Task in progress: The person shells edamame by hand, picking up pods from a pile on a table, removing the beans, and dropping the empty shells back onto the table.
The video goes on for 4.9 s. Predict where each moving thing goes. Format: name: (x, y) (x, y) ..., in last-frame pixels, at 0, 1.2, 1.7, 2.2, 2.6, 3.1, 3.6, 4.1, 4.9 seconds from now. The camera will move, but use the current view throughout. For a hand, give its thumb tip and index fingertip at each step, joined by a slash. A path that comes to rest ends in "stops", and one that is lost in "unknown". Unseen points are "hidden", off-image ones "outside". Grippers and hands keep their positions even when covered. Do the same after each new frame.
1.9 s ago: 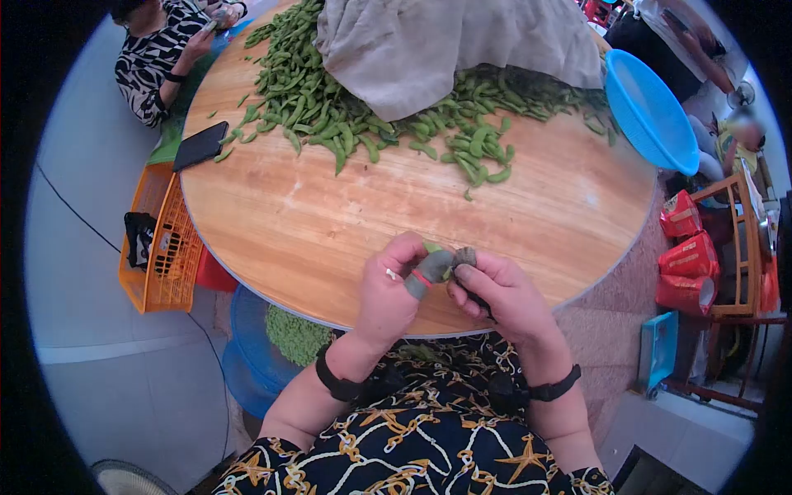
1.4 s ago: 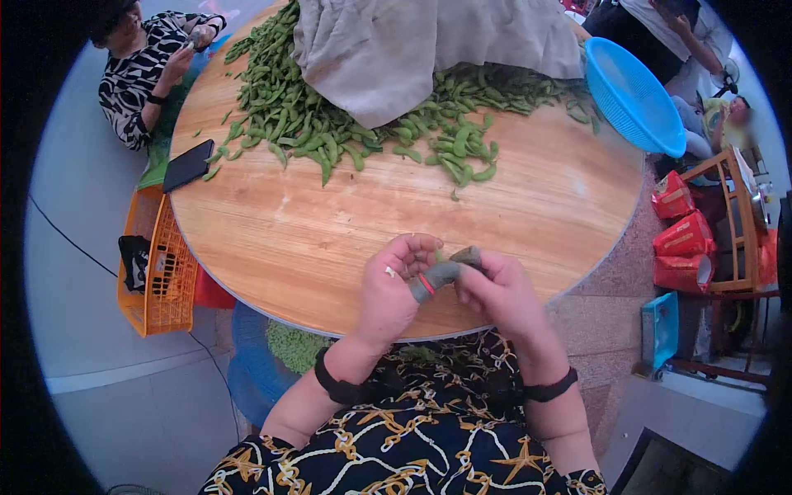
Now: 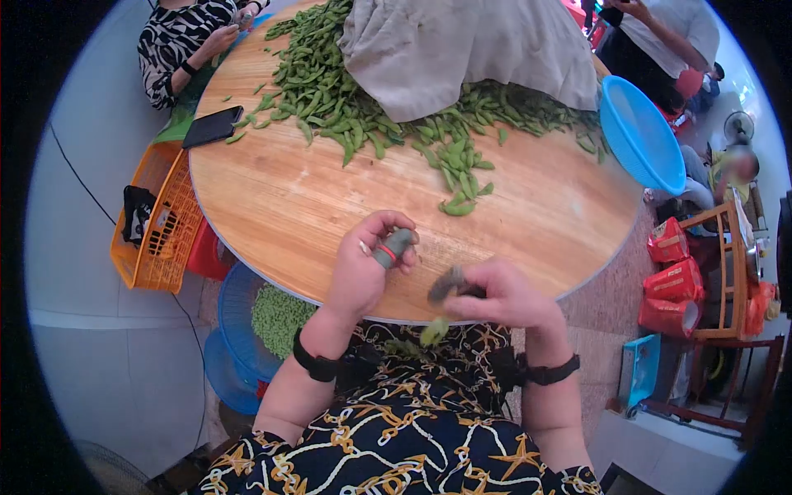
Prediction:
green edamame pod: (458, 209) (435, 248) (431, 237) (481, 276) (481, 276) hidden hidden hidden hidden
green edamame pod: hidden hidden hidden hidden hidden (439, 245) (447, 256) (436, 239) (464, 263)
green edamame pod: hidden hidden hidden (445, 200) (445, 200) (445, 200) (445, 200) (445, 200) (449, 227)
left hand: (413, 243)/(415, 231) (434, 237)/(435, 235) (450, 250)/(439, 232) (414, 235)/(424, 220) (452, 258)/(451, 235) (421, 237)/(425, 228) (439, 241)/(436, 237) (447, 249)/(439, 234) (447, 261)/(454, 254)
right hand: (449, 295)/(445, 292) (449, 251)/(444, 272) (447, 255)/(444, 262) (493, 194)/(496, 189) (467, 240)/(466, 239) (454, 244)/(442, 245) (457, 252)/(450, 270) (450, 250)/(449, 250) (473, 218)/(483, 213)

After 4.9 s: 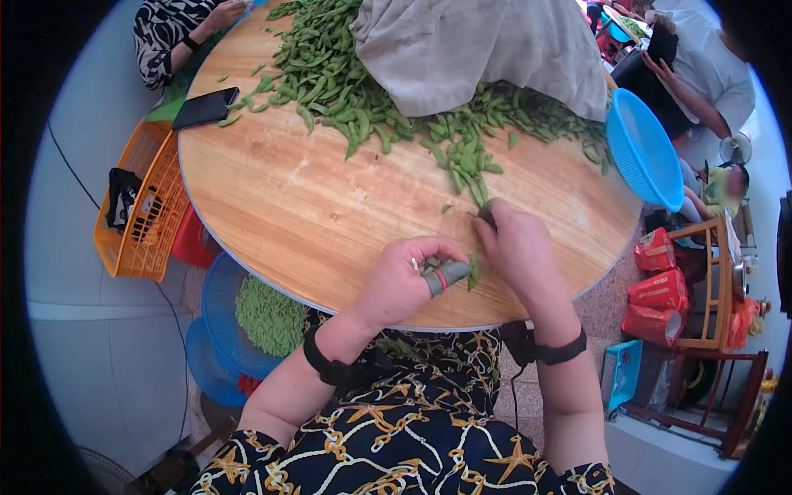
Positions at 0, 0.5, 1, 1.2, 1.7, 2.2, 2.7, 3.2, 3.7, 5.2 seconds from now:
green edamame pod: (461, 233) (463, 252) (453, 256) (453, 262) (456, 249) (495, 264) hidden hidden hidden hidden
left hand: (457, 268)/(465, 262) (462, 261)/(465, 241) (445, 244)/(443, 243) (455, 253)/(455, 248) (464, 259)/(455, 245) (457, 273)/(472, 266) (446, 252)/(455, 235) (441, 248)/(438, 242) (449, 258)/(451, 246) (442, 242)/(441, 241)
right hand: (482, 223)/(492, 219) (474, 249)/(467, 258) (470, 264)/(461, 284) (466, 263)/(463, 275) (471, 250)/(460, 263) (499, 177)/(508, 172) (463, 251)/(457, 263) (457, 259)/(453, 279) (467, 257)/(460, 272) (461, 265)/(455, 284)

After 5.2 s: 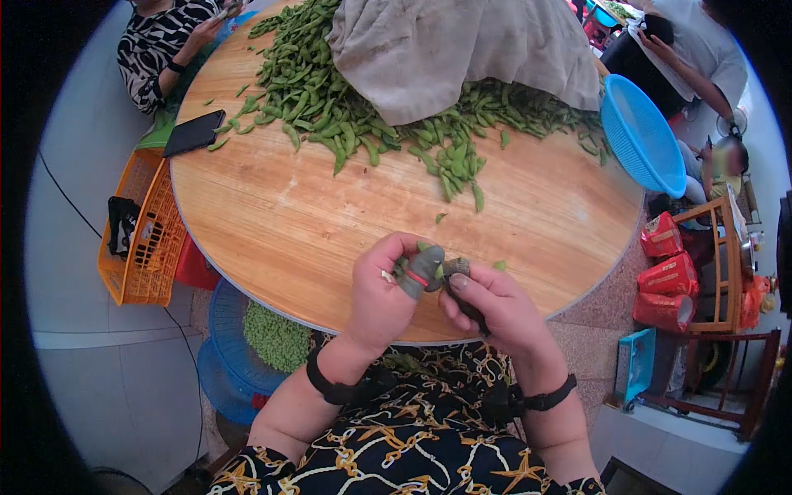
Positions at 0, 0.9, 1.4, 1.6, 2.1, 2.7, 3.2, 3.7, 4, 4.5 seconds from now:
green edamame pod: (433, 262) (456, 269) (452, 271) (450, 271) (445, 273) hidden hidden hidden hidden hidden
green edamame pod: (478, 196) (478, 196) (478, 196) (478, 196) (478, 196) (453, 283) (435, 271) (443, 284) (449, 266) (456, 289)
left hand: (434, 256)/(434, 254) (456, 284)/(461, 263) (455, 291)/(472, 253) (452, 287)/(469, 263) (429, 256)/(438, 240) (449, 274)/(456, 247) (426, 255)/(423, 250) (441, 269)/(441, 278) (459, 279)/(447, 265) (450, 274)/(453, 260)
right hand: (456, 278)/(450, 298) (476, 277)/(459, 282) (472, 265)/(469, 271) (478, 255)/(477, 265) (488, 208)/(497, 207) (458, 266)/(460, 277) (459, 271)/(453, 296) (458, 280)/(451, 294) (459, 276)/(456, 283) (466, 287)/(467, 302)

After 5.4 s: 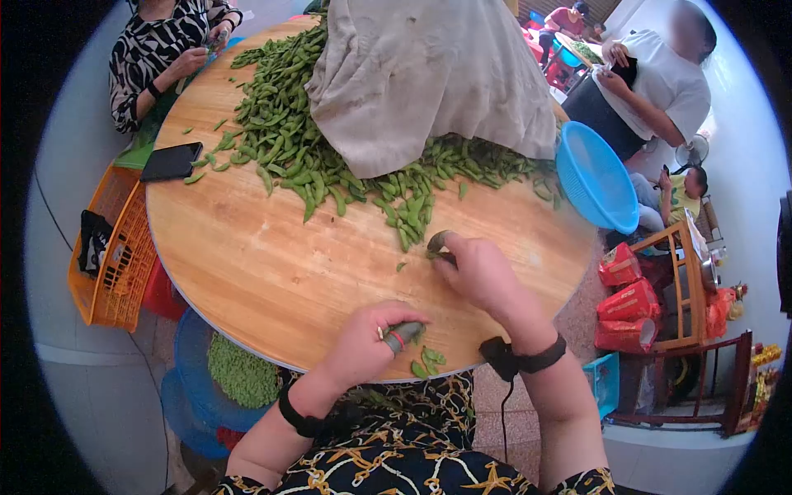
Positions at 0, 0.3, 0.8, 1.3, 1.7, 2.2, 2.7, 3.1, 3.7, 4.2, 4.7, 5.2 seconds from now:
green edamame pod: hidden (413, 278) (401, 319) (406, 315) (402, 322) (411, 333) (406, 306) (407, 316) (405, 316) hidden hidden hidden
left hand: (417, 331)/(426, 326) (405, 310)/(407, 282) (393, 303)/(400, 296) (396, 307)/(404, 300) (393, 306)/(402, 309) (409, 321)/(405, 319) (407, 314)/(400, 299) (405, 309)/(402, 291) (394, 306)/(400, 293) (418, 331)/(412, 308) (413, 328)/(414, 316) (411, 325)/(410, 313)
right hand: (441, 260)/(444, 249) (425, 277)/(428, 267) (410, 313)/(409, 320) (416, 318)/(411, 318) (425, 322)/(417, 343) (422, 325)/(414, 338) (416, 317)/(412, 321) (416, 299)/(409, 309) (437, 208)/(448, 205) (424, 319)/(434, 317) (427, 322)/(435, 321) (403, 243)/(414, 238)

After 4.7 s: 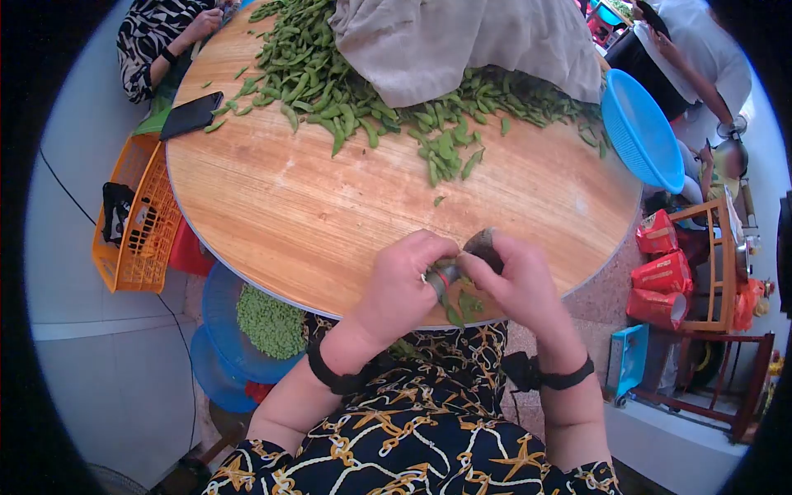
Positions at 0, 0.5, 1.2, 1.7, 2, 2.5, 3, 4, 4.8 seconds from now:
green edamame pod: hidden hidden (437, 238) (441, 259) (444, 253) (419, 228) (419, 219) (446, 253) (418, 285)
left hand: (451, 268)/(452, 254) (448, 265)/(448, 252) (442, 250)/(445, 235) (437, 247)/(431, 246) (448, 259)/(437, 254) (443, 243)/(439, 231) (418, 225)/(432, 208) (440, 262)/(453, 241) (393, 225)/(389, 200)
right hand: (466, 262)/(475, 261) (441, 176)/(453, 171) (450, 263)/(454, 261) (471, 261)/(460, 287) (458, 271)/(449, 284) (449, 250)/(452, 259) (443, 236)/(448, 237) (472, 221)/(469, 228) (413, 177)/(435, 176)

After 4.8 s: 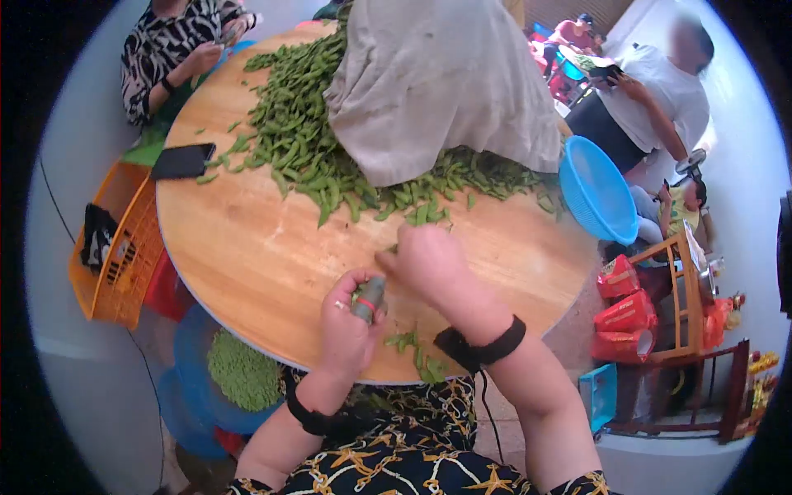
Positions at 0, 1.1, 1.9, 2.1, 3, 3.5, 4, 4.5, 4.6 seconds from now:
curved green edamame pod: hidden (396, 287) (413, 304) (409, 293) (421, 298) hidden hidden hidden hidden
green edamame pod: (442, 237) (442, 237) (442, 237) (442, 237) (442, 237) (444, 235) (423, 303) (415, 308) (417, 311)
left hand: (377, 295)/(374, 274) (397, 300)/(397, 294) (407, 307)/(417, 287) (412, 310)/(416, 280) (406, 314)/(414, 298) (433, 333)/(441, 325) (406, 306)/(421, 290) (413, 311)/(411, 305) (416, 314)/(412, 305)
right hand: (392, 252)/(411, 251) (420, 308)/(413, 323) (424, 319)/(425, 335) (433, 294)/(433, 308) (437, 278)/(438, 292) (440, 250)/(459, 251) (439, 309)/(436, 324) (438, 318)/(431, 335) (433, 320)/(429, 334)

